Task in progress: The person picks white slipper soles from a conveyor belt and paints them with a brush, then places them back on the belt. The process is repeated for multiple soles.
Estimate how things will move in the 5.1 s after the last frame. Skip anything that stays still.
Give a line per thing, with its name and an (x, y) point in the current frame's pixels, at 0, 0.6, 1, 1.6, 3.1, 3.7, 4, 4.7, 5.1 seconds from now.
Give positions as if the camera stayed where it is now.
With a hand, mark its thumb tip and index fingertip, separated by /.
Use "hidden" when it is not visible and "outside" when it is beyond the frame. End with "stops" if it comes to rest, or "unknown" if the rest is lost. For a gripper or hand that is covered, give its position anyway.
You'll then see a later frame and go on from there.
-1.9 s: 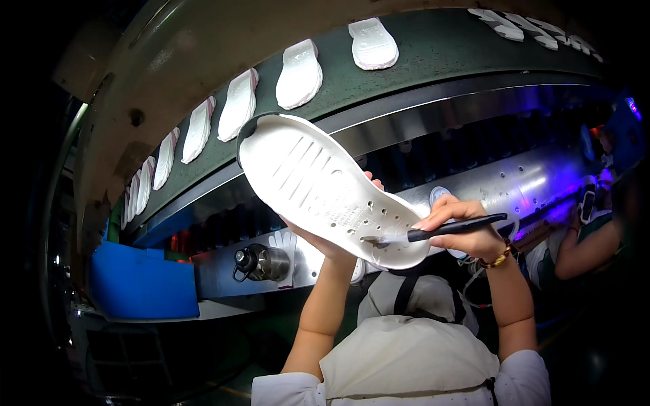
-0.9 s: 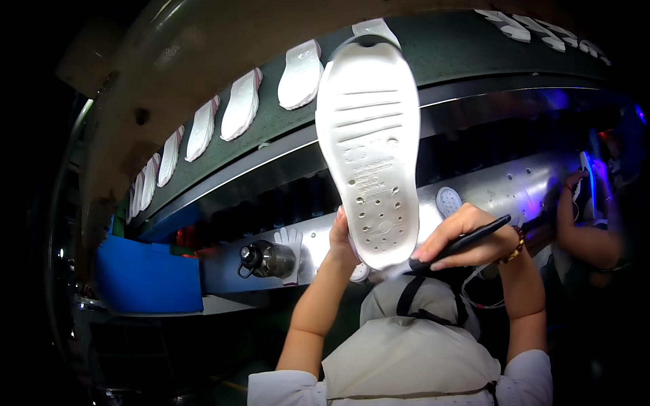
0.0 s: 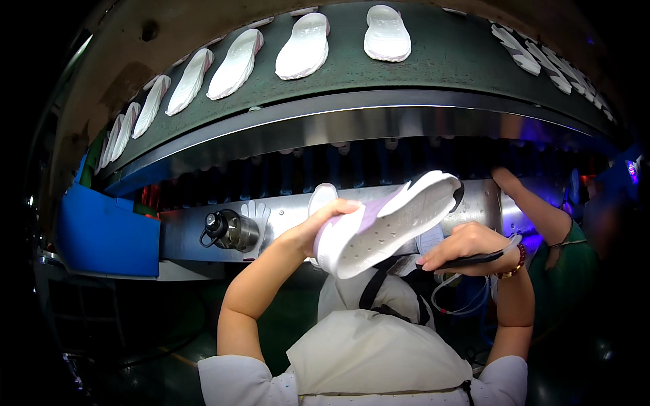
white sole with black toe tip: (388, 223) (359, 209) (366, 204) (340, 186) (421, 170) (409, 212) (407, 208) (404, 203) (441, 187)
black-handled brush with tube: (457, 262) (454, 275) (409, 241) (424, 240) (425, 248) (459, 250) (471, 237) (431, 212) (440, 259)
left hand: (361, 206)/(381, 218) (299, 186)/(334, 182) (318, 184)/(368, 171) (279, 181)/(327, 151) (366, 180)/(389, 186) (387, 198)/(390, 215) (370, 196)/(374, 209) (360, 195)/(382, 203) (387, 174)/(403, 182)
right hand: (441, 267)/(431, 261) (441, 279)/(439, 268) (404, 244)/(402, 235) (413, 260)/(409, 247) (420, 266)/(412, 257) (450, 255)/(441, 250) (458, 241)/(451, 235) (426, 220)/(423, 209) (444, 256)/(445, 244)

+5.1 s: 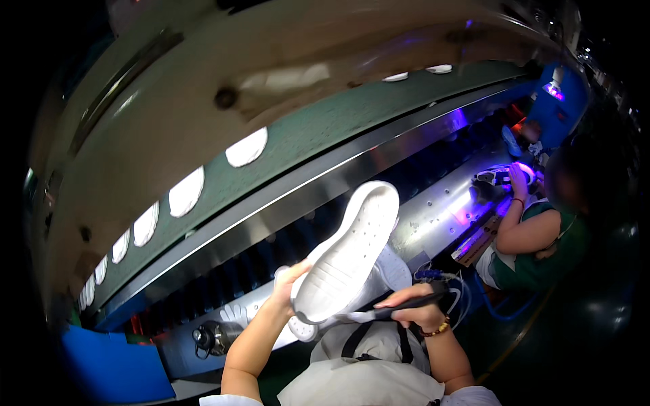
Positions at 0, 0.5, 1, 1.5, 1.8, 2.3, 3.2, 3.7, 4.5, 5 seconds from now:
white sole with black toe tip: (347, 254) hidden hidden hidden hidden (276, 115) stops
black-handled brush with tube: (394, 308) (443, 261) (449, 254) (433, 245) (405, 246) (356, 249) (363, 255) stops
left hand: (305, 257)/(326, 255) (343, 68)/(347, 77) (397, 78)/(386, 81) (354, 123)/(381, 115) (286, 241)/(304, 201) unknown
right hand: (396, 303)/(393, 292) (448, 263)/(446, 258) (451, 254)/(447, 250) (435, 246)/(433, 242) (405, 246)/(401, 242) (361, 247)/(357, 244) (366, 252)/(362, 249) stops

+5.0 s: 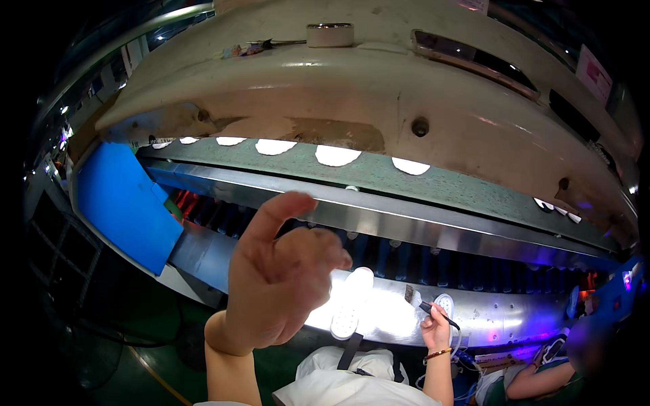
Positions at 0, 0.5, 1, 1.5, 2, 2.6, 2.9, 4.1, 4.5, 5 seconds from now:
black-handled brush with tube: (430, 309) (429, 312) (421, 308) (431, 315) (422, 304) (436, 320) (436, 320) (455, 338) (467, 330) (475, 329)
left hand: (304, 282)/(303, 189) (216, 354)/(377, 250) outside/(490, 359) unknown
right hand: (434, 310)/(434, 305) (430, 311)/(430, 306) (430, 314)/(430, 309) (436, 319)/(436, 315) (439, 321)/(439, 316) (439, 322)/(438, 317) (439, 321)/(439, 315) (457, 337)/(457, 332) (472, 332)/(471, 327) (479, 330)/(478, 324)

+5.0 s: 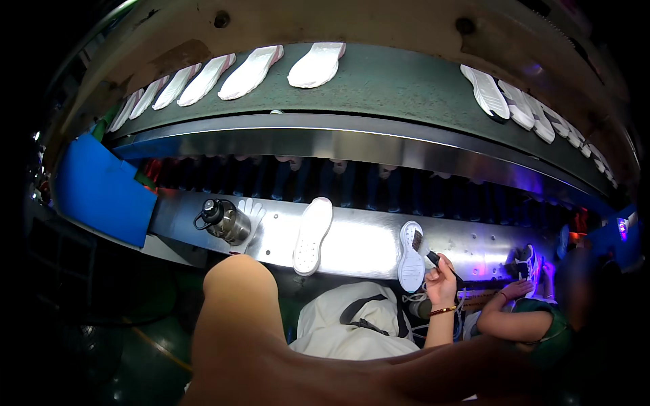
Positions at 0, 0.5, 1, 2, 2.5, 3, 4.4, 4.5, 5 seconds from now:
white sole with pink trim: (312, 235) (312, 235) (312, 235) (312, 235) (312, 235) (325, 234) (394, 245) (393, 242) (369, 224)
black-handled brush with tube: (437, 260) (436, 257) (436, 257) (439, 256) (450, 262) (468, 256) (433, 216) (433, 213) (407, 271)
right hand: (441, 261)/(440, 255) (442, 258)/(441, 251) (442, 258)/(441, 252) (445, 258)/(443, 252) (455, 264)/(453, 257) (473, 258)/(472, 251) (429, 214)/(427, 205) (426, 211)/(424, 203) (397, 269)/(397, 260)

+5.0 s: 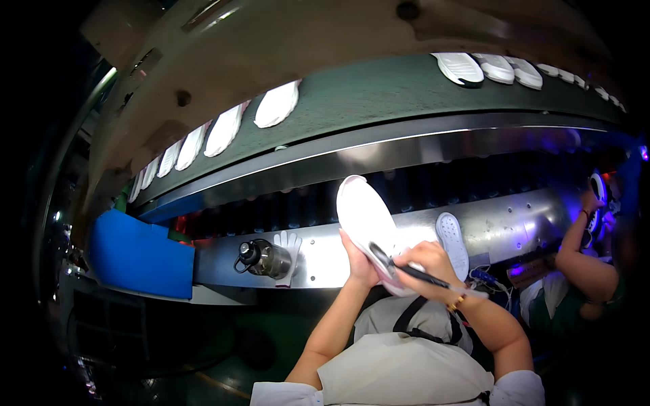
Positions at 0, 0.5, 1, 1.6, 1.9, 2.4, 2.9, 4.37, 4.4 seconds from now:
white sole with pink trim: (374, 233) (397, 248) (386, 227) (356, 208) (369, 193) (380, 177) (434, 230) (393, 236) (391, 237)
black-handled brush with tube: (414, 272) (430, 265) (439, 254) (450, 266) (442, 262) (447, 264) (456, 264) (438, 309) (447, 315)
left hand: (340, 231)/(375, 215) (350, 232)/(398, 216) (330, 226)/(375, 199) (303, 217)/(370, 183) (332, 233)/(383, 193) (343, 218)/(392, 194) (391, 236)/(415, 236) (347, 221)/(393, 201) (348, 221)/(394, 201)
right hand: (403, 272)/(401, 263) (416, 267)/(411, 254) (430, 265)/(424, 252) (441, 276)/(435, 263) (433, 274)/(430, 259) (436, 281)/(428, 269) (455, 284)/(445, 277) (436, 306)/(434, 303) (440, 305)/(438, 300)

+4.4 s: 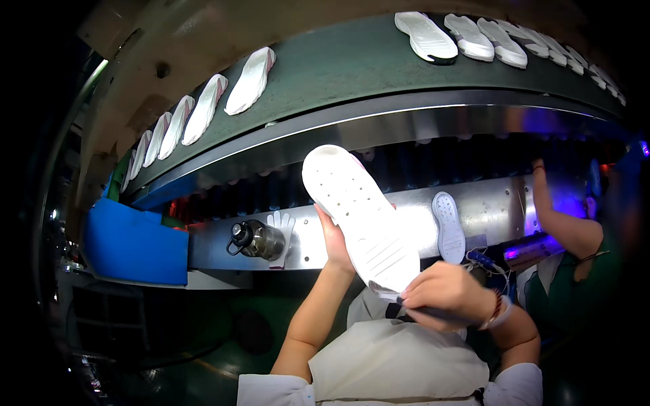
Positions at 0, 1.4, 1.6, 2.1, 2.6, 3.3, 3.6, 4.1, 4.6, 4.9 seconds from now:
white sole with pink trim: (362, 219) (389, 168) (420, 192) (421, 235) (410, 235) (411, 219) (410, 218) (403, 217) (399, 223) (389, 222)
black-handled brush with tube: (421, 307) (451, 255) (444, 263) (458, 265) (473, 244) (449, 233) (418, 214) (418, 203) (414, 219) (408, 250)
left hand: (320, 202)/(369, 181) (336, 213)/(374, 193) (370, 211)/(397, 202) (401, 216)/(411, 225) (378, 227)/(386, 231) (378, 223)/(390, 225) (392, 220)/(402, 223) (385, 219)/(397, 221) (379, 224)/(399, 220) (366, 227)/(387, 223)
right hand: (415, 295)/(412, 290) (431, 270)/(421, 259) (436, 277)/(425, 269) (452, 275)/(441, 270) (468, 253)/(460, 246) (441, 241)/(437, 235) (406, 210)/(412, 224) (412, 190)/(417, 205) (408, 219)/(408, 208) (408, 252)/(401, 239)

